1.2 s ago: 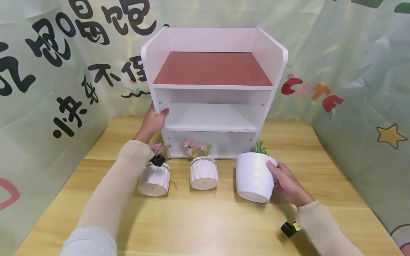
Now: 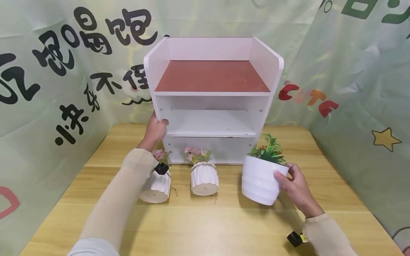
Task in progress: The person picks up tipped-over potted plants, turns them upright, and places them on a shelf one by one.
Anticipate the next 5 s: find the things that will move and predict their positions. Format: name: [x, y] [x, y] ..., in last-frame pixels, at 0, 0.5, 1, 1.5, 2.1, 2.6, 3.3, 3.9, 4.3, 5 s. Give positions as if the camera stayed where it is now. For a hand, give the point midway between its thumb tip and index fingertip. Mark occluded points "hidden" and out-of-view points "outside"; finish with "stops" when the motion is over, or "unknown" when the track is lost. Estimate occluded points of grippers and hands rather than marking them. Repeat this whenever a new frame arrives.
large white pot with green plant and red flowers: [263, 176] [266, 172] [266, 167] [268, 163] [269, 159] [269, 154] [269, 143] [268, 137] [267, 130] [267, 115]
right hand: [283, 170] [286, 168] [286, 165] [288, 160] [291, 154] [292, 149] [294, 138] [293, 132] [293, 125] [294, 109]

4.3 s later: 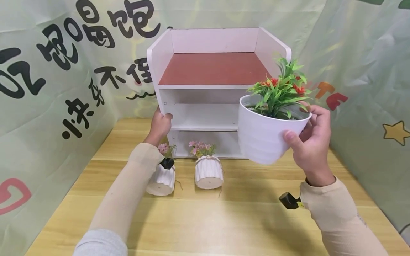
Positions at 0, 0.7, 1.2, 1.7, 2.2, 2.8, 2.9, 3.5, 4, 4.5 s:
large white pot with green plant and red flowers: [272, 124] [273, 109] [275, 100] [277, 92] [277, 84] [280, 74] [282, 70] [280, 60] [278, 56] [274, 52]
right hand: [300, 120] [301, 103] [301, 94] [302, 85] [303, 75] [307, 61] [309, 57] [306, 46] [299, 42] [290, 38]

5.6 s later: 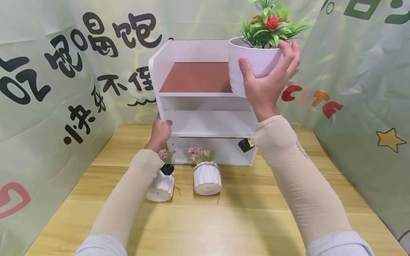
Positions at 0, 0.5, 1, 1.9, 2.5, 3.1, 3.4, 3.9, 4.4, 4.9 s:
large white pot with green plant and red flowers: [258, 60] [257, 58] [255, 54] [253, 51] stops
right hand: [266, 48] [258, 48] [250, 47] [244, 45] [244, 45] [246, 45] [249, 48] [254, 54] [257, 66] [253, 85]

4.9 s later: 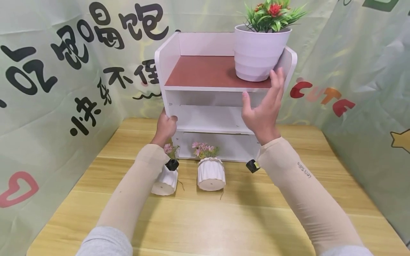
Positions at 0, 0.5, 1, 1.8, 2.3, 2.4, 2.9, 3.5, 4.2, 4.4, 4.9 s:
right hand: [263, 81] [255, 96] [249, 111] [238, 131] [234, 141] [232, 143] [229, 150] [220, 159] [216, 164] stops

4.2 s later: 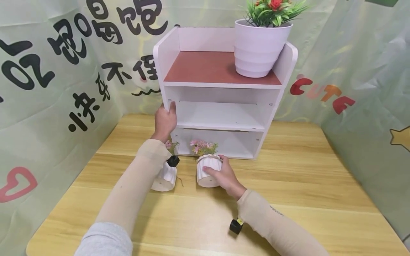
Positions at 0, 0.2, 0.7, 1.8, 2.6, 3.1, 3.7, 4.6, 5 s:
small ribbed white pot with pink and yellow flowers: [209, 169] [210, 169] [209, 169] [209, 167] [209, 167] [209, 167] [210, 165] [210, 163] [212, 160]
right hand: [215, 161] [216, 161] [216, 162] [214, 160] [214, 160] [215, 160] [216, 159] [216, 157] [219, 154]

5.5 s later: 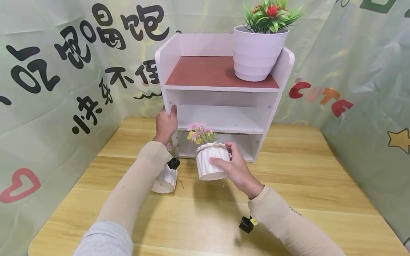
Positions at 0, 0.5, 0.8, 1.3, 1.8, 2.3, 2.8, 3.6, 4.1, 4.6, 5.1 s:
small ribbed white pot with pink and yellow flowers: [212, 158] [213, 154] [213, 152] [213, 149] [214, 143] [215, 138] [217, 134] [216, 127] [216, 122] [216, 116] [215, 108]
right hand: [219, 152] [221, 148] [221, 146] [221, 144] [223, 138] [226, 133] [227, 129] [226, 123] [226, 117] [227, 111] [225, 103]

